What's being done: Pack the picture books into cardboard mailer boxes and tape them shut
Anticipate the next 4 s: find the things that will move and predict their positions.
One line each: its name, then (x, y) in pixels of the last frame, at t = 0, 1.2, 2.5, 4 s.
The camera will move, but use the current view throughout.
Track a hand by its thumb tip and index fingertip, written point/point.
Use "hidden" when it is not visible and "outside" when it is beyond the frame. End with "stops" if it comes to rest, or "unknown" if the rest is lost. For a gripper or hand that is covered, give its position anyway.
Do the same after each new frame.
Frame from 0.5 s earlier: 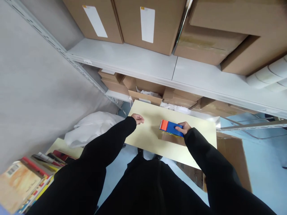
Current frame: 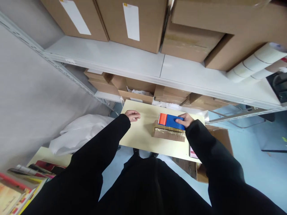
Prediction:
blue and orange tape dispenser: (171, 121) (177, 128) (158, 123) (170, 126)
small cardboard mailer box with white label: (169, 132) (169, 132) (154, 126) hidden
left hand: (141, 116)/(139, 115) (153, 128)/(152, 126) (139, 133)/(142, 115) unknown
right hand: (175, 121)/(181, 124) (179, 128)/(187, 130) (159, 123)/(165, 124) (169, 125)/(174, 124)

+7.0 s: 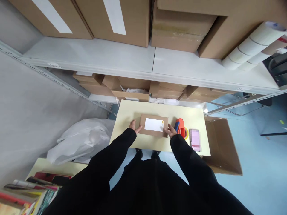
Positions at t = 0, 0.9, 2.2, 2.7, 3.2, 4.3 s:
blue and orange tape dispenser: (181, 128) (179, 123) (176, 115) (178, 120) (179, 125) (180, 137)
small cardboard mailer box with white label: (153, 125) (147, 119) (151, 119) (151, 119) (149, 119) (151, 125)
left hand: (141, 127)/(136, 120) (142, 131)/(142, 122) (163, 107)/(161, 108) unknown
right hand: (165, 129)/(168, 125) (178, 130)/(180, 129) (178, 111)/(178, 116) unknown

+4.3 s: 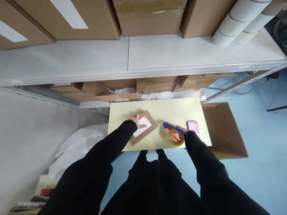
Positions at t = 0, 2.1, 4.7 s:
blue and orange tape dispenser: (174, 134) (171, 124) (177, 131)
small cardboard mailer box with white label: (141, 127) (138, 120) (134, 116)
left hand: (146, 126)/(138, 116) (136, 112)/(126, 111) (134, 119)/(126, 110)
right hand: (176, 126)/(173, 129) (172, 118)/(170, 120) (177, 123)/(176, 127)

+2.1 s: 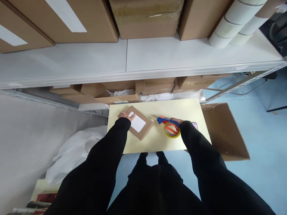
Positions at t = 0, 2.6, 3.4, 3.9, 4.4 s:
blue and orange tape dispenser: (170, 126) (176, 133) (168, 133) (169, 125) hidden
small cardboard mailer box with white label: (137, 122) (133, 118) (140, 122) (141, 118) (142, 118)
left hand: (135, 114)/(125, 113) (133, 121)/(125, 112) (136, 132)/(135, 116) (140, 134)/(144, 118) (142, 135)/(145, 116)
right hand: (171, 119)/(170, 122) (177, 125)/(176, 129) (171, 127)/(168, 131) (171, 120)/(168, 123) unknown

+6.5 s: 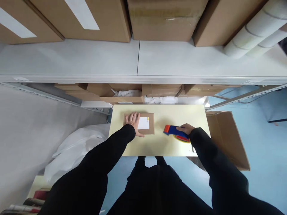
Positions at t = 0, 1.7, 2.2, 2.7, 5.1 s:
small cardboard mailer box with white label: (139, 124) (141, 124) (142, 127) (141, 129) (238, 161)
left hand: (142, 135)/(139, 114) (131, 120)/(130, 119) (130, 122)/(131, 121) (130, 133)/(128, 128) (216, 149)/(215, 139)

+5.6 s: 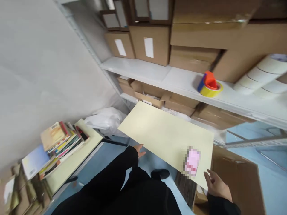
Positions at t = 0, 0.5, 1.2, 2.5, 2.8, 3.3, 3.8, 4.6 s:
tan picture book with green title panel: (52, 136) (52, 136) (51, 136) (79, 122) (110, 131) (148, 126) stops
left hand: (145, 153)/(144, 145) (96, 152)/(97, 146) (40, 149)/(37, 151) (65, 133)/(71, 132) (91, 133)/(100, 133) (137, 116)/(140, 117) (142, 128)/(142, 130) (139, 129)/(141, 129)
right hand: (205, 173)/(206, 172) (128, 143)/(130, 139) (56, 139)/(58, 135) (61, 127)/(67, 124) (114, 124)/(125, 115) (152, 132)/(153, 131) (161, 122)/(162, 123) (159, 119)/(159, 121)

